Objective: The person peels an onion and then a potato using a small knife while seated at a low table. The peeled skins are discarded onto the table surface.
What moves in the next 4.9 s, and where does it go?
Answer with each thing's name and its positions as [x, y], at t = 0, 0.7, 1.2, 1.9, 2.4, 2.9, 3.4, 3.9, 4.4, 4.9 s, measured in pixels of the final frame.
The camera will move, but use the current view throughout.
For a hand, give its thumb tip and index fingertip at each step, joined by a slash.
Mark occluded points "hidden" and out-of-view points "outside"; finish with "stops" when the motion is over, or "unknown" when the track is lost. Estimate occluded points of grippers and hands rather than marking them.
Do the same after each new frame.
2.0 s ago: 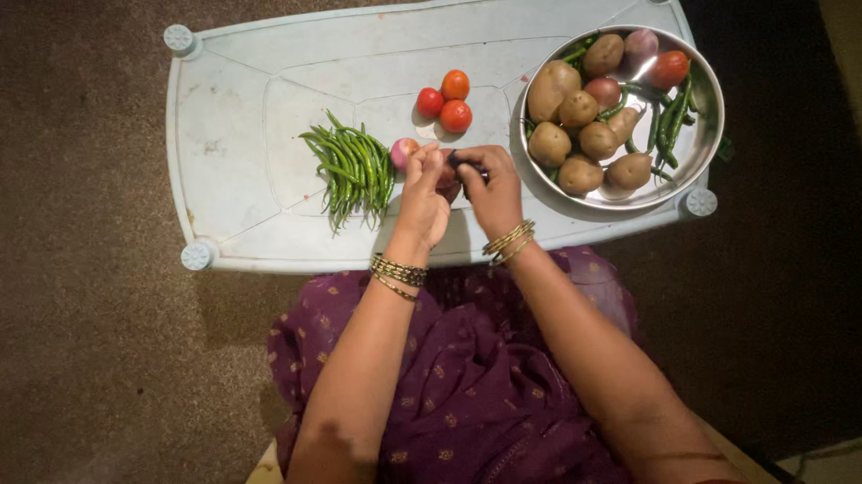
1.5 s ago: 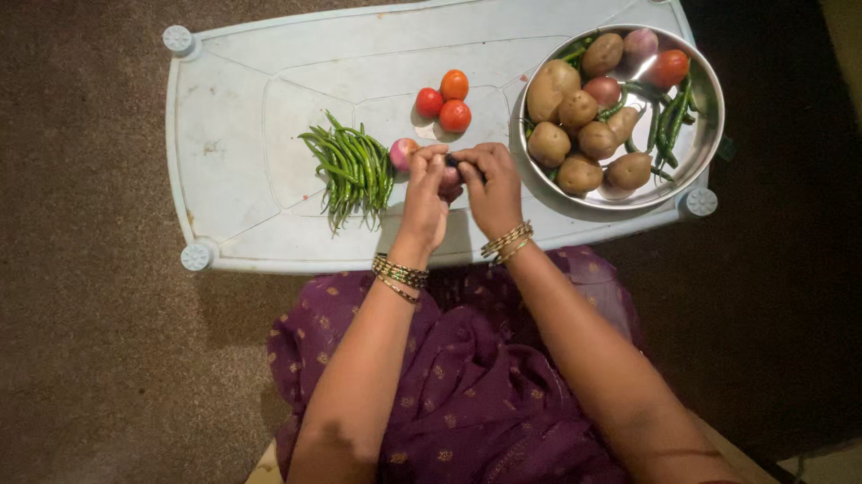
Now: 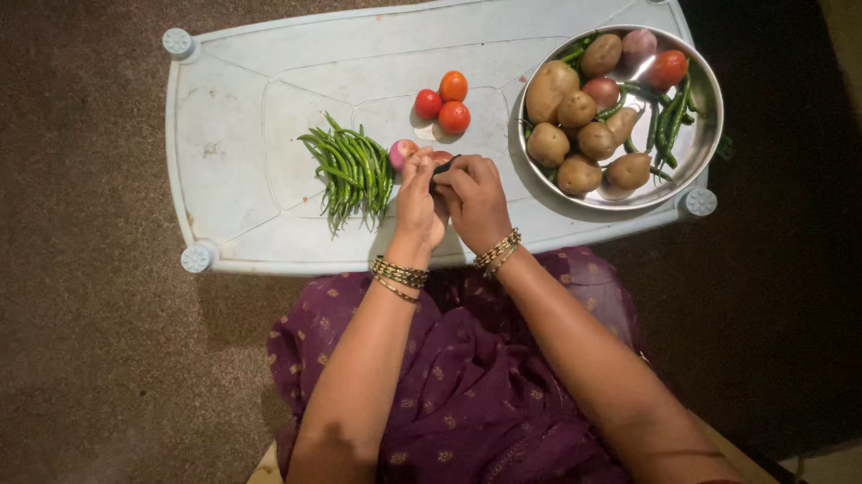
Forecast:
reddish-brown onion: [439, 164] [454, 176] [436, 166] [453, 171] [432, 161] [462, 179] [441, 167] [456, 174] [448, 173] [449, 177]
small black peeling tool: [444, 167] [473, 173] [446, 173] [475, 179] [436, 173] [476, 164] [445, 166] [471, 168] [454, 161] [462, 167]
left hand: [424, 160]/[430, 149] [453, 170]/[440, 154] [418, 153]/[427, 149] [435, 158]/[451, 153] [410, 154]/[425, 150] [454, 176]/[456, 154] [425, 157]/[436, 148] [439, 159]/[445, 149] stops
right hand: [444, 189]/[440, 179] [475, 156]/[468, 158] [448, 190]/[448, 181] [473, 166]/[471, 159] [445, 186]/[442, 177] [481, 159]/[475, 152] [449, 183]/[446, 168] [477, 159]/[470, 154] [458, 174]/[460, 163] [461, 169]/[463, 161]

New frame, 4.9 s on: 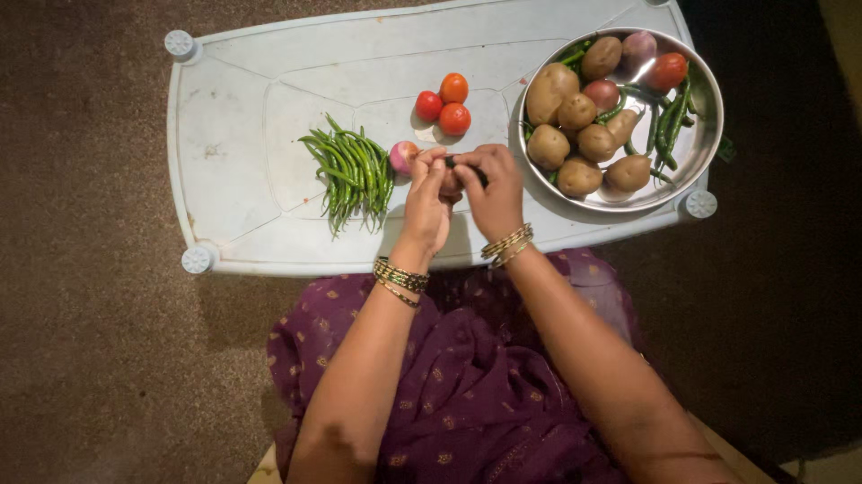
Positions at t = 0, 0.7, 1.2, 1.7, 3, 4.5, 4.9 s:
small black peeling tool: [462, 167] [456, 167] [461, 173] [476, 170] [473, 168] [467, 169] [444, 179]
left hand: [437, 159]/[444, 149] [432, 162]/[437, 154] [420, 157]/[428, 151] [451, 169]/[454, 162] [462, 174]/[447, 156] [455, 176]/[439, 159] [428, 157]/[430, 153]
right hand: [461, 169]/[462, 161] [454, 178]/[456, 168] [464, 179]/[464, 168] [479, 162]/[474, 155] [477, 158]/[471, 156] [474, 159]/[468, 157] [449, 190]/[447, 182]

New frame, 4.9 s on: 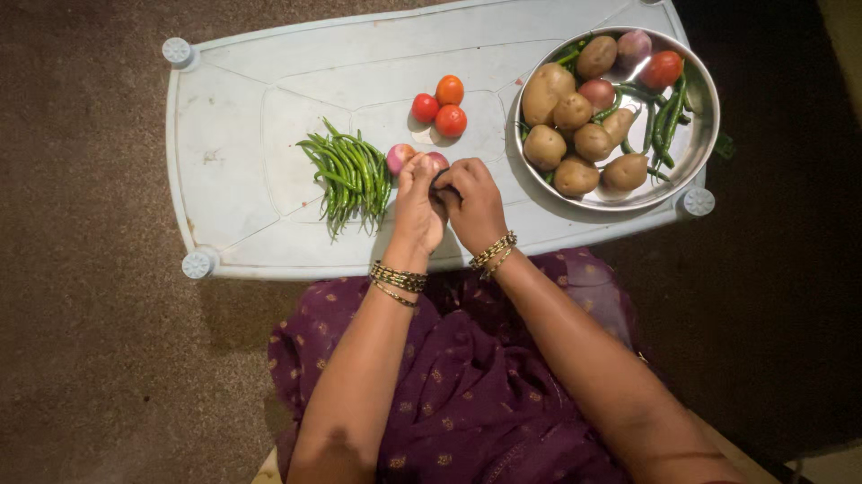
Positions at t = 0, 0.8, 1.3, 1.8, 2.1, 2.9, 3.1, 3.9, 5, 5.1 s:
reddish-brown onion: [434, 168] [447, 180] [453, 178] [442, 181] [452, 197] [402, 176] [402, 176] hidden hidden hidden
small black peeling tool: [439, 180] [450, 164] [461, 159] [456, 185] [474, 189] [471, 214] [472, 215] [604, 126] [581, 127] [556, 133]
small round potato: [591, 141] [591, 141] [591, 141] [591, 141] [591, 141] [591, 141] [591, 141] [591, 141] [568, 121] [539, 128]
left hand: [423, 159]/[425, 155] [427, 162]/[448, 159] [431, 159]/[446, 162] [422, 167]/[434, 170] [434, 185]/[441, 180] [416, 185]/[410, 167] [414, 187]/[412, 170] [454, 213]/[446, 184] [462, 193]/[452, 168] [467, 178]/[456, 158]
right hand: [444, 192]/[442, 183] [459, 173]/[451, 160] [470, 157]/[460, 159] [460, 188]/[456, 181] [471, 201]/[464, 181] [481, 217]/[464, 200] [482, 215]/[463, 199] [598, 133]/[597, 116] [557, 126]/[575, 101] [531, 133]/[548, 106]

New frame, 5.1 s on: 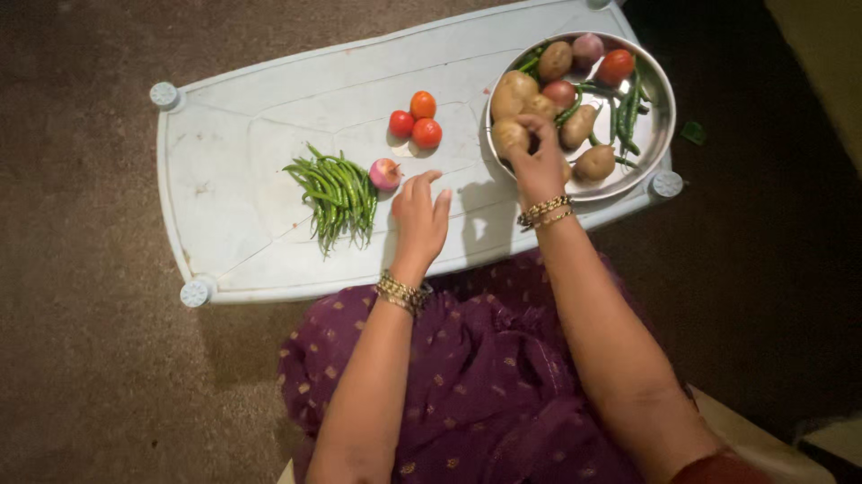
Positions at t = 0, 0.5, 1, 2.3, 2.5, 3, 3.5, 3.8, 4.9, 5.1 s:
small black peeling tool: [531, 141] [465, 170] [440, 169] [437, 172] [417, 189] [435, 167] [446, 169] [419, 183] [448, 167] [440, 165]
small round potato: [510, 137] [434, 187] [437, 193] [433, 191] [418, 176] [429, 191] [432, 190] [420, 176] [439, 188] [433, 188]
left hand: [450, 190]/[439, 172] [427, 177]/[423, 159] [427, 171]/[436, 165] [420, 176]/[426, 162] [398, 172]/[410, 158] [409, 174]/[430, 162] [419, 175]/[426, 160] [403, 172]/[412, 156] [431, 177]/[434, 167] [423, 178]/[428, 168]
right hand: [507, 144]/[520, 117] [466, 168]/[465, 145] [445, 175]/[443, 168] [438, 184]/[435, 174] [420, 205]/[416, 194] [437, 184]/[432, 173] [442, 175]/[441, 166] [422, 200]/[422, 190] [461, 161]/[444, 162] [448, 168]/[439, 161]

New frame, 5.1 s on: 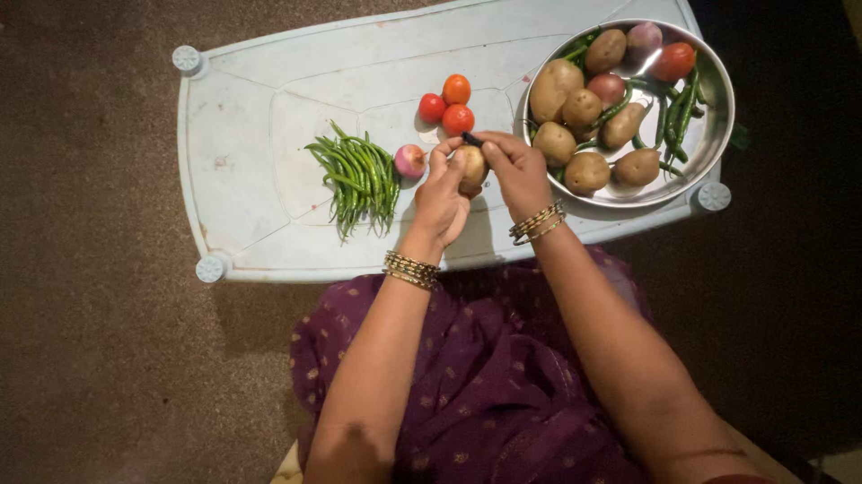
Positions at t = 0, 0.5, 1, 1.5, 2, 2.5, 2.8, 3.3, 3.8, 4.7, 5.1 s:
small black peeling tool: [475, 142] [446, 169] [480, 142] [447, 169] [475, 151] [482, 153] [484, 147] [462, 158] [471, 143] [456, 162] [461, 156]
small round potato: [467, 167] [446, 152] [472, 169] [441, 151] [465, 178] [457, 159] [461, 162] [457, 147] [469, 164] [460, 152] [460, 158]
left hand: [456, 156]/[461, 145] [427, 145]/[435, 131] [465, 157]/[468, 143] [421, 145]/[435, 132] [457, 153]/[463, 141] [447, 147]/[454, 134] [453, 150]/[457, 139] [440, 138]/[456, 125] [455, 149]/[468, 133] [440, 145]/[457, 132] [438, 141]/[456, 127]
right hand: [484, 147]/[475, 138] [449, 184]/[446, 174] [487, 146]/[480, 140] [453, 186]/[451, 176] [474, 158]/[469, 148] [478, 152]/[471, 137] [483, 148]/[477, 133] [463, 175]/[458, 160] [475, 158]/[470, 144] [462, 174]/[457, 163] [465, 168]/[463, 157]

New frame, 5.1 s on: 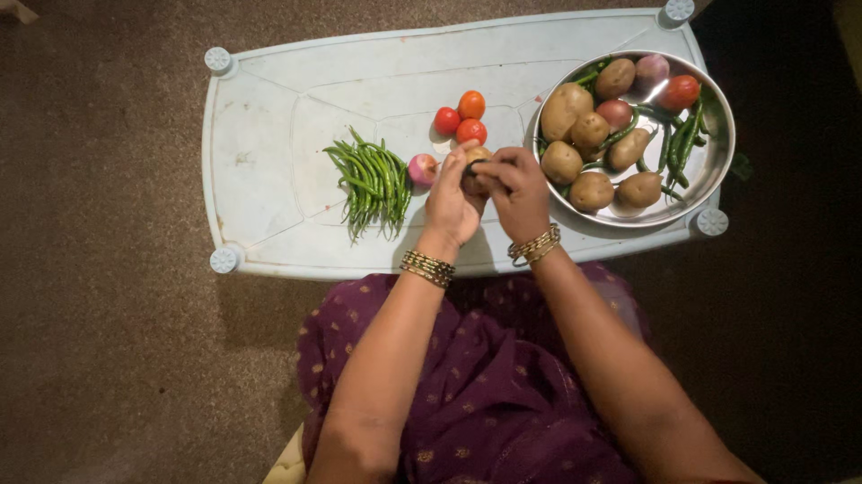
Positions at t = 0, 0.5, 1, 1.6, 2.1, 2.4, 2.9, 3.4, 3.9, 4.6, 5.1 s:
small black peeling tool: [478, 168] [490, 160] [495, 163] [468, 183] [499, 164] [470, 191] [497, 165] [494, 169] [463, 193] [498, 165] [480, 177]
small round potato: [477, 169] [473, 169] [484, 185] [472, 169] [491, 187] [463, 165] [489, 189] [483, 187] [461, 168] [498, 189] [473, 175]
left hand: [456, 152]/[474, 140] [456, 158]/[471, 149] [475, 166]/[485, 157] [452, 156]/[465, 147] [479, 168]/[487, 160] [444, 157]/[458, 147] [478, 162]/[488, 159] [467, 162]/[478, 154] [442, 158]/[456, 149] [496, 174]/[499, 163] [453, 159]/[468, 150]
right hand: [482, 180]/[481, 169] [494, 171]/[490, 160] [499, 168]/[498, 157] [479, 184]/[478, 175] [507, 162]/[503, 154] [469, 197]/[468, 185] [500, 168]/[498, 158] [494, 172]/[494, 164] [469, 197]/[466, 188] [507, 160]/[502, 157] [480, 184]/[482, 174]

